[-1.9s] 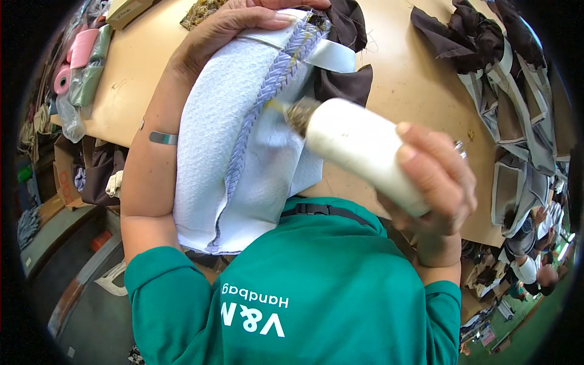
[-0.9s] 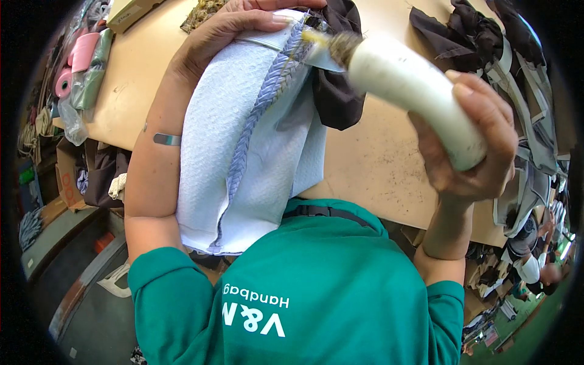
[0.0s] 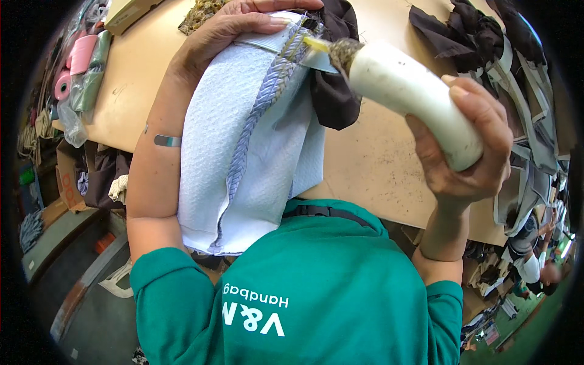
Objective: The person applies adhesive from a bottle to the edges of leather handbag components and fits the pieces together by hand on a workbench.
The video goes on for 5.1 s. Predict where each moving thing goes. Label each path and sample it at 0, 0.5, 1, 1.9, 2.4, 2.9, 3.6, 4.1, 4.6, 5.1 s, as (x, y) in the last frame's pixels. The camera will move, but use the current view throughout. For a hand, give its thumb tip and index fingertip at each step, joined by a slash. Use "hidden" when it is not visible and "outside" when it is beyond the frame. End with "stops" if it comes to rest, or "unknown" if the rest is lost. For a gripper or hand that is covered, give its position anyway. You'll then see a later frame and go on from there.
white glue bottle with yellow nozzle: (409, 89) (383, 106) (380, 100) (352, 109) (338, 127) (333, 134) (346, 120) (355, 116) (357, 107) (395, 71)
pale blue handbag piece with braided seam and dark lining: (254, 130) (250, 132) (246, 127) (243, 130) (244, 130) (241, 132) (243, 132) (245, 132) (245, 128) (248, 126)
left hand: (275, 30)/(310, 5) (252, 41)/outside (236, 37)/(252, 33) (229, 35)/(245, 30) (236, 35)/(252, 28) (232, 38)/(246, 30) (233, 38)/(247, 29) (233, 38)/(248, 29) (240, 34)/(257, 28) (241, 37)/(260, 29)
right hand: (411, 119)/(458, 92) (386, 129)/(433, 97) (380, 129)/(433, 98) (364, 134)/(399, 102) (360, 141)/(392, 111) (361, 143)/(390, 125) (364, 142)/(391, 126) (368, 139)/(405, 113) (369, 131)/(407, 100) (396, 95)/(446, 71)

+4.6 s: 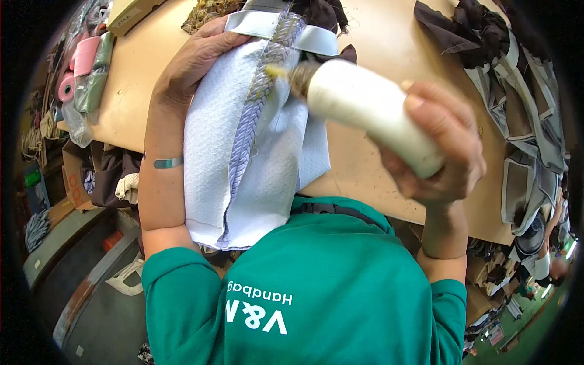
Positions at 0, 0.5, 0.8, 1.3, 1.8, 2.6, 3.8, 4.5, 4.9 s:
white glue bottle with yellow nozzle: (367, 104) (406, 68) (408, 54) (347, 139) (367, 130) (339, 135) (427, 47) (439, 47) (439, 47)
pale blue handbag piece with braided seam and dark lining: (253, 126) (256, 123) (254, 122) (254, 123) (254, 124) (254, 120) (158, 133) outside (550, 256)
left hand: (245, 30)/(263, 24) (246, 33)/(266, 25) (247, 32)/(264, 25) (243, 31)/(260, 26) (243, 31)/(259, 26) (248, 38)/(262, 29) (67, 145)/(64, 122) unknown
right hand: (379, 129)/(418, 98) (407, 92)/(457, 68) (405, 83)/(453, 52) (366, 157)/(400, 133) (375, 147)/(413, 123) (359, 154)/(384, 127) (404, 53)/(425, 39) (390, 184)/(377, 153) (469, 241)/(465, 211)

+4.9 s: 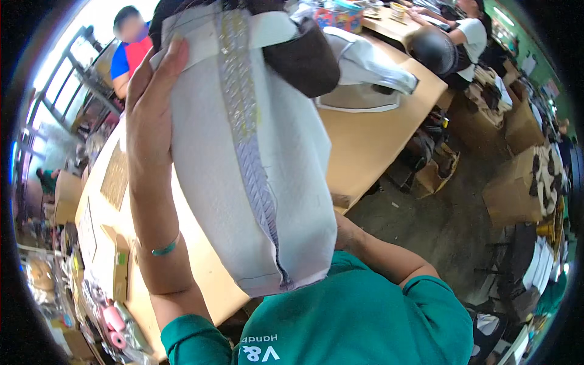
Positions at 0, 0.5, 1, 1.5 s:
pale blue handbag piece with braided seam and dark lining: (251, 141) (406, 43) (372, 39) (365, 42)
left hand: (167, 49)/(185, 40) outside (356, 46)/(346, 40) (331, 43)/(321, 43)
right hand: (308, 212)/(289, 205) (442, 79)/(433, 67) (380, 49)/(374, 52) (386, 45)/(384, 46)

